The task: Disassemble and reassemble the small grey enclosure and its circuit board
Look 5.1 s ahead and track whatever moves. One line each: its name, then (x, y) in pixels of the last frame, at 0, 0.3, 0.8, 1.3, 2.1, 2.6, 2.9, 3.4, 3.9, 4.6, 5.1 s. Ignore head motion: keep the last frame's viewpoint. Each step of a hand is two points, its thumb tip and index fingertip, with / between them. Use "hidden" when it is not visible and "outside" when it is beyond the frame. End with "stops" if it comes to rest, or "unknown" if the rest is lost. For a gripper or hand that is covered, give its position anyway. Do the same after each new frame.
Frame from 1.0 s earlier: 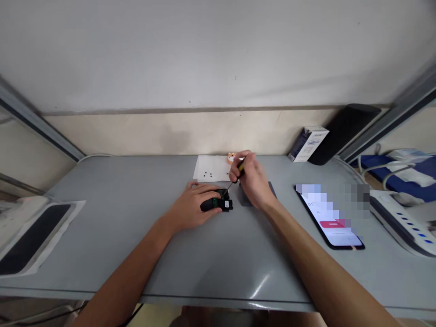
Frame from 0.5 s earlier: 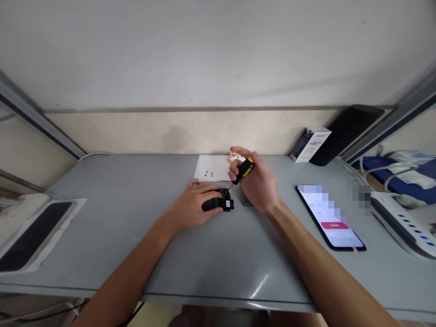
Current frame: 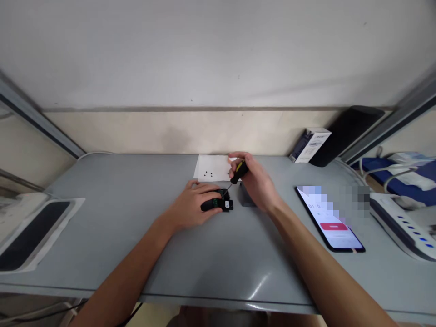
black and yellow screwdriver: (236, 176) (238, 175) (250, 162) (243, 165) (238, 169) (232, 173) (229, 175) (228, 176) (216, 169) (218, 171) (219, 173)
left hand: (221, 208)/(222, 202) (221, 207)/(222, 202) (216, 198)/(220, 197) (210, 186)/(211, 182) (210, 186)/(211, 188) (195, 184)/(203, 187) (198, 187)/(205, 189) (198, 188)/(207, 192) stops
right hand: (250, 151)/(234, 161) (244, 156)/(235, 163) (255, 150)/(255, 159) (256, 147)/(250, 159) (248, 151)/(243, 163) (238, 158)/(235, 165) (234, 161)/(233, 165) (230, 164)/(232, 167) (207, 151)/(205, 153) (226, 146)/(221, 154) (229, 147)/(222, 154)

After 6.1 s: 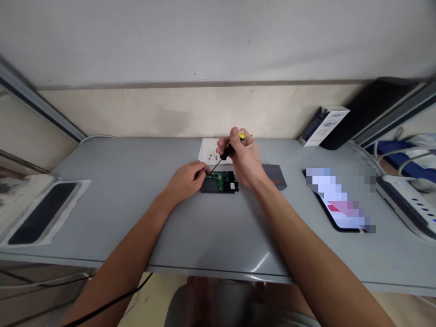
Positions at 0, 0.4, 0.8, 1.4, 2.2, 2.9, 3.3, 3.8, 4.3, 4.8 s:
black and yellow screwdriver: (225, 153) (225, 151) (226, 152) (272, 130) (250, 180) (263, 142) (245, 152) (246, 153) (250, 151) (247, 158)
enclosure base with circuit board: (219, 183) (219, 183) (219, 183) (219, 183) (218, 182) hidden hidden hidden (227, 178) (226, 178)
grey enclosure cover: (271, 176) (271, 176) (271, 176) (271, 176) (238, 184) (230, 182) (232, 178) (232, 173) (230, 169) (229, 170)
left hand: (202, 171)/(210, 175) (203, 170)/(211, 175) (202, 171)/(210, 175) (210, 177)/(210, 164) (212, 195)/(214, 167) (221, 196)/(220, 173) (220, 184)/(219, 173) (216, 170)/(213, 177) (213, 162)/(199, 179) (208, 165)/(211, 161)
right hand: (231, 126)/(231, 140) (239, 120)/(226, 131) (233, 128)/(222, 133) (294, 105)/(277, 120) (241, 196)/(233, 178) (296, 114)/(262, 133) (258, 134)/(246, 152) (258, 133)/(246, 151) (267, 132)/(252, 149) (261, 135)/(252, 153)

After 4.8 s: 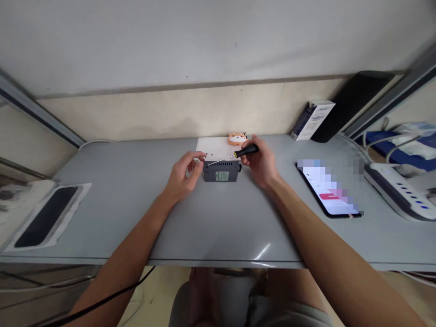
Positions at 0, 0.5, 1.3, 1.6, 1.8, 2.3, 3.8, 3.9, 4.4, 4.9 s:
black and yellow screwdriver: (240, 153) (240, 154) (239, 147) (252, 144) (260, 147) (262, 151) (227, 152) (228, 152) (239, 146) (249, 149)
grey enclosure cover: (222, 165) (222, 166) (222, 164) (223, 163) (228, 165) (230, 165) (224, 166) (224, 166) (218, 163) (225, 175)
left hand: (203, 162)/(206, 159) (204, 171)/(207, 172) (203, 169)/(205, 171) (206, 167)/(212, 164) (216, 169)/(225, 165) (220, 167)/(229, 168) (217, 171)/(230, 170) (217, 173)/(231, 170) (203, 169)/(203, 164) (209, 169)/(211, 171)
right hand: (251, 131)/(244, 149) (251, 133)/(244, 149) (248, 132)/(240, 146) (270, 126)/(259, 141) (274, 131)/(270, 141) (276, 131)/(271, 144) (232, 142)/(229, 151) (231, 143)/(228, 151) (247, 138)/(243, 144) (260, 140)/(256, 145)

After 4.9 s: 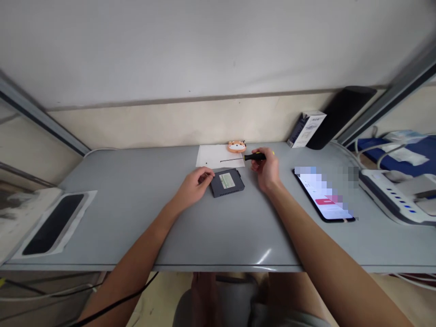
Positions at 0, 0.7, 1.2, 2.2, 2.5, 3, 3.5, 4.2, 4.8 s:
black and yellow screwdriver: (249, 157) (251, 157) (243, 160) (235, 159) (230, 162) (250, 156) (260, 161) stops
left hand: (212, 176)/(214, 178) (217, 180)/(216, 183) (215, 180)/(213, 170) (214, 183)/(212, 177) (210, 182)/(207, 175) (225, 183)/(231, 176) (222, 179)/(230, 176) (223, 181)/(232, 172) (223, 182)/(234, 170)
right hand: (259, 149)/(256, 153) (262, 147)/(263, 152) (253, 148)/(254, 154) (244, 145)/(239, 156) (234, 150)/(231, 160) (261, 149)/(260, 152) (269, 149)/(271, 153) stops

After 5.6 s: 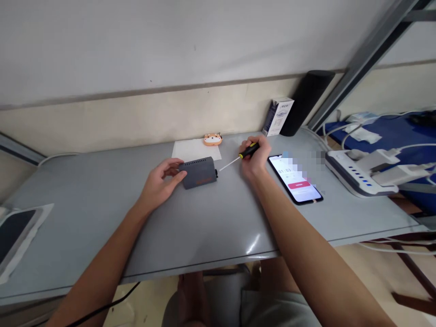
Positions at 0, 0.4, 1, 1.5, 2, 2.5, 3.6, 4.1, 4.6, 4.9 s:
black and yellow screwdriver: (244, 153) (226, 171) (232, 167) (232, 169) (209, 177) (220, 165) (230, 158) (237, 154) (230, 162) (230, 168)
grey enclosure cover: (200, 173) (198, 173) (201, 174) (202, 174) (199, 173) (201, 174) (202, 174) (204, 182) (195, 188) (195, 188)
left hand: (185, 172)/(182, 165) (184, 168)/(185, 168) (188, 177)/(189, 166) (187, 175)/(189, 168) (185, 175)/(189, 168) (195, 184)/(195, 180) (177, 157)/(178, 158) (192, 180)/(194, 173) (186, 169)/(197, 174) (190, 171)/(197, 173)
right hand: (252, 135)/(252, 145) (226, 158)/(233, 168) (234, 155)/(240, 166) (235, 156)/(239, 167) (211, 164)/(211, 173) (226, 149)/(222, 160) (242, 146)/(240, 151) (251, 142)/(245, 148) (239, 144)/(234, 156) (234, 147)/(234, 161)

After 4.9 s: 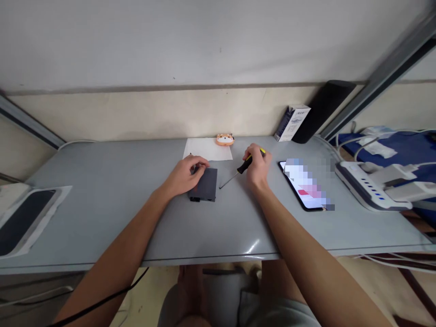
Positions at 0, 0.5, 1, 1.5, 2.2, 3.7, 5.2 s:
black and yellow screwdriver: (243, 167) (241, 170) (238, 170) (245, 161) (244, 157) (249, 165) (221, 178)
left hand: (203, 167)/(209, 169) (210, 171)/(214, 174) (212, 175)/(216, 178) (218, 177)/(218, 180) (189, 150)/(193, 152) (193, 186)/(203, 168) (202, 192)/(208, 158)
right hand: (249, 147)/(248, 160) (243, 149)/(245, 162) (242, 149)/(241, 163) (257, 143)/(255, 151) (257, 145)/(254, 151) (258, 146)/(260, 153) (222, 165)/(224, 180)

